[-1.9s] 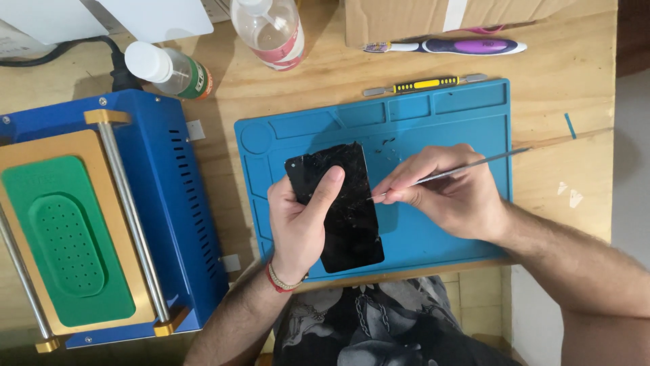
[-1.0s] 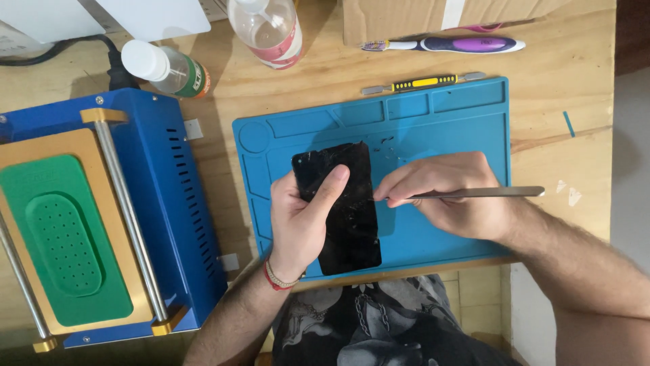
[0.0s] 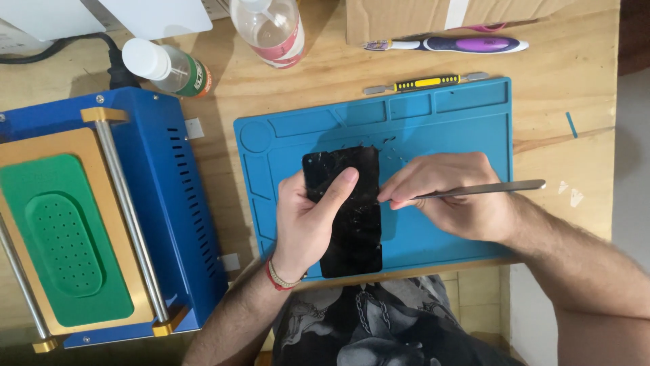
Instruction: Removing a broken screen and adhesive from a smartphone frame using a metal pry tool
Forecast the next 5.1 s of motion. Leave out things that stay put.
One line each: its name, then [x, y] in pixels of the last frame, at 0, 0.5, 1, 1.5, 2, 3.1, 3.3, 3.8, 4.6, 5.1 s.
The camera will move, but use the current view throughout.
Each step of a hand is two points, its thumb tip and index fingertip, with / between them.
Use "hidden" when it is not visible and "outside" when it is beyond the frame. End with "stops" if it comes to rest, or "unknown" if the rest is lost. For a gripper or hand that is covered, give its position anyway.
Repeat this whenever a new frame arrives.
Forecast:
silver metal scalpel pry tool: [462, 191] [458, 191] [457, 189] [447, 178] [463, 177] [457, 180] [457, 183] [459, 180] [464, 136] [431, 153]
left hand: [354, 172]/[332, 201] [355, 174]/[338, 199] [358, 177]/[343, 203] [350, 173]/[332, 202] [347, 172]/[331, 201] [351, 172]/[347, 187] [352, 171]/[344, 191] [351, 170]/[334, 195] [338, 169]/[340, 181] [341, 172]/[324, 199]
right hand: [403, 199]/[396, 204] [401, 197]/[396, 209] [401, 197]/[397, 209] [395, 204]/[389, 204] [395, 204]/[399, 196] [394, 208]/[394, 204] [395, 206]/[392, 204] [396, 203]/[397, 203] [399, 152]/[400, 143] [397, 144]/[394, 134]

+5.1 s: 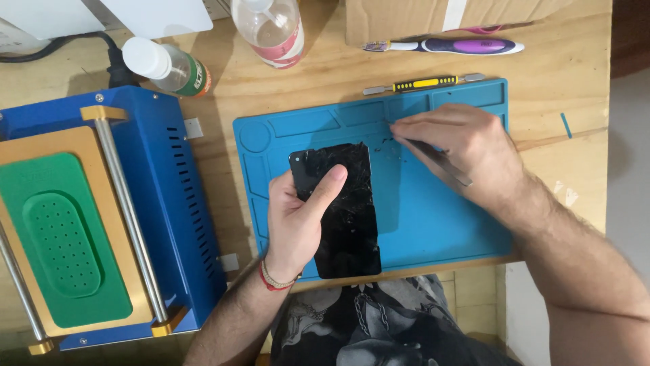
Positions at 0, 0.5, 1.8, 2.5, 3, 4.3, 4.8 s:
cracked black smartphone screen: [338, 210] [339, 209] [346, 207] [345, 207] [342, 207] [331, 198] [335, 165]
silver metal scalpel pry tool: [431, 153] [425, 168] [418, 186] [418, 187] [432, 170] [412, 209] [429, 169]
left hand: [342, 171]/[325, 198] [342, 168]/[334, 192] [355, 177]/[343, 208] [353, 178]/[357, 180] [346, 176]/[348, 183] [325, 172]/[328, 189] [379, 184]/[372, 175]
right hand: [397, 144]/[394, 134] [410, 145]/[396, 142] [386, 193]/[385, 194] [384, 198]/[383, 200] [399, 167]/[396, 181] [382, 212]/[373, 216] [396, 167]/[392, 181]

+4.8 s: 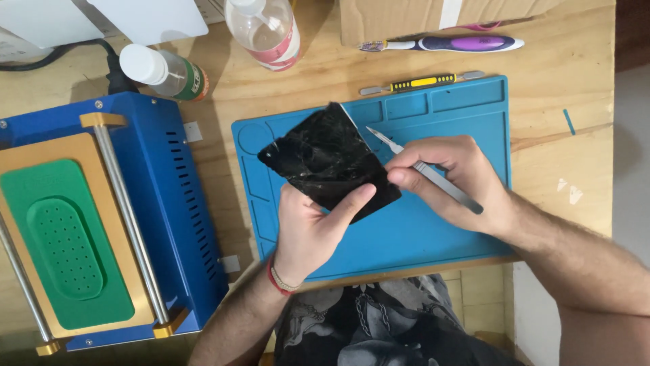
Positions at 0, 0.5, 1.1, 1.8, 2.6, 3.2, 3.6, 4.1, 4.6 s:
cracked black smartphone screen: [329, 167] [322, 158] [325, 161] [330, 162] [340, 195] [345, 199] stops
silver metal scalpel pry tool: [424, 170] [429, 168] [426, 171] [481, 125] [478, 125] [470, 147] [470, 146] [469, 143] [459, 138]
left hand: [373, 186]/[366, 177] [365, 186]/[358, 171] [360, 192]/[350, 170] [368, 190]/[349, 155] [362, 186]/[356, 182] [365, 184]/[362, 173] [365, 184]/[362, 181] [367, 188]/[366, 176] [370, 188]/[366, 182]
right hand: [390, 169]/[386, 183] [388, 172]/[385, 176] [384, 186]/[383, 175] [481, 118]/[414, 97] [413, 157]/[422, 143] [398, 181]/[406, 168] [397, 182]/[403, 172] [399, 183]/[406, 170] [395, 183]/[401, 172]

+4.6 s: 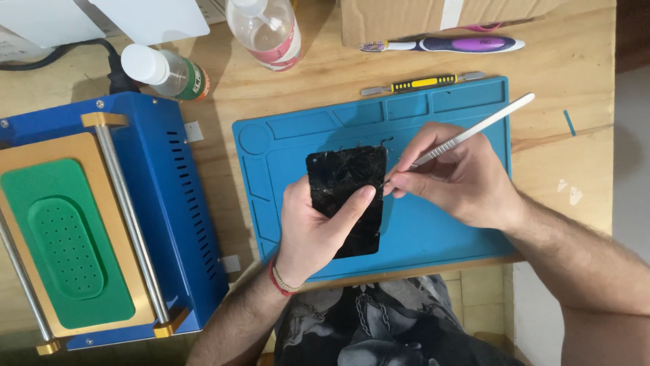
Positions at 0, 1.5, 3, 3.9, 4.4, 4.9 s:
cracked black smartphone screen: [347, 201] [333, 193] stops
silver metal scalpel pry tool: [459, 138] [440, 149] [420, 170] [420, 162] [412, 165] [421, 165]
left hand: [370, 188]/[366, 182] [351, 176]/[337, 188] stops
right hand: [395, 183]/[401, 172] [400, 139]/[391, 127] [395, 157]/[386, 134] [397, 153]/[387, 132] [389, 162]/[382, 152] [399, 152]/[389, 132]

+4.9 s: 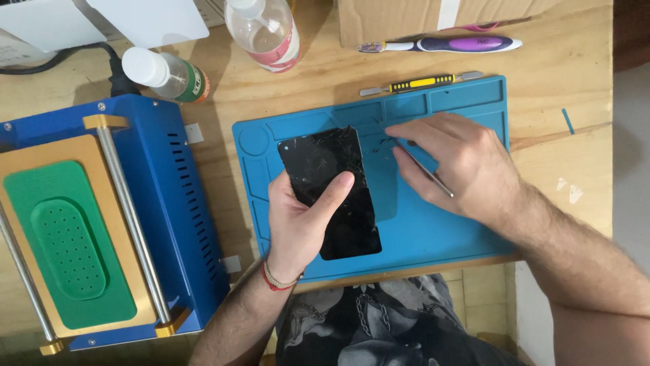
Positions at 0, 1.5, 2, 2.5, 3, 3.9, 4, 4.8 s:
cracked black smartphone screen: [333, 192] [335, 193] [336, 193] [343, 197] stops
silver metal scalpel pry tool: [420, 165] [440, 162] [466, 155] [466, 132] [465, 134] [465, 147] [466, 148] [456, 124]
left hand: [350, 175]/[337, 188] [355, 179]/[339, 200] [357, 179]/[349, 183] [363, 183]/[353, 191] [365, 183]/[361, 178] [369, 185]/[366, 179] [369, 185]/[366, 177] [367, 186]/[363, 183]
right hand: [398, 152]/[388, 133] [465, 176]/[386, 133] [420, 155]/[411, 137] [403, 177]/[403, 160] [401, 179]/[401, 163] [395, 182]/[397, 176] [395, 182]/[397, 177] [402, 172]/[444, 160]

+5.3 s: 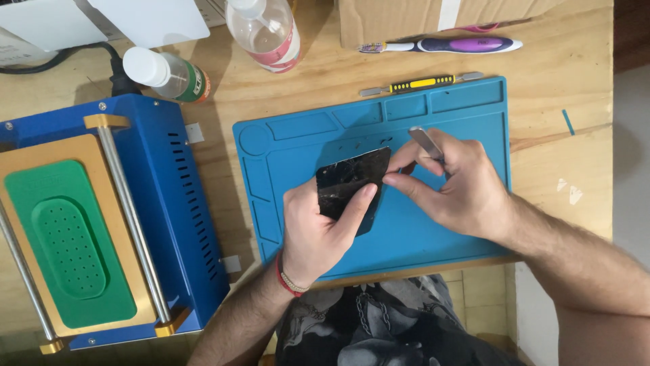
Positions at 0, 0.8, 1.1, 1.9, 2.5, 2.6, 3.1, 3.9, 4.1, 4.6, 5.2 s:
cracked black smartphone screen: [351, 192] [361, 193] [355, 195] [343, 196] [340, 197] [340, 197] [343, 198] [347, 203] [344, 200] [331, 193] [333, 193]
silver metal scalpel pry tool: [435, 154] [440, 148] [452, 127] [471, 119] [458, 138] [466, 130] [461, 135] [446, 132] [451, 127] [419, 170] [419, 174]
left hand: [369, 187]/[363, 188] [377, 194]/[373, 182] [373, 191]/[361, 205] [363, 186]/[349, 202] [358, 182]/[353, 178] [358, 180]/[353, 179] [361, 183]/[358, 169] [367, 187]/[359, 190] [364, 186]/[359, 184] [344, 175]/[333, 187] [346, 175]/[333, 188]
right hand: [389, 177]/[395, 163] [398, 173]/[415, 175] [439, 143]/[427, 166] [422, 149]/[471, 151] [451, 131]/[410, 166] [414, 167]/[403, 155] [402, 170]/[394, 169] [403, 177]/[397, 174] [405, 169]/[400, 166] [387, 150]/[379, 139] [384, 152]/[382, 145]

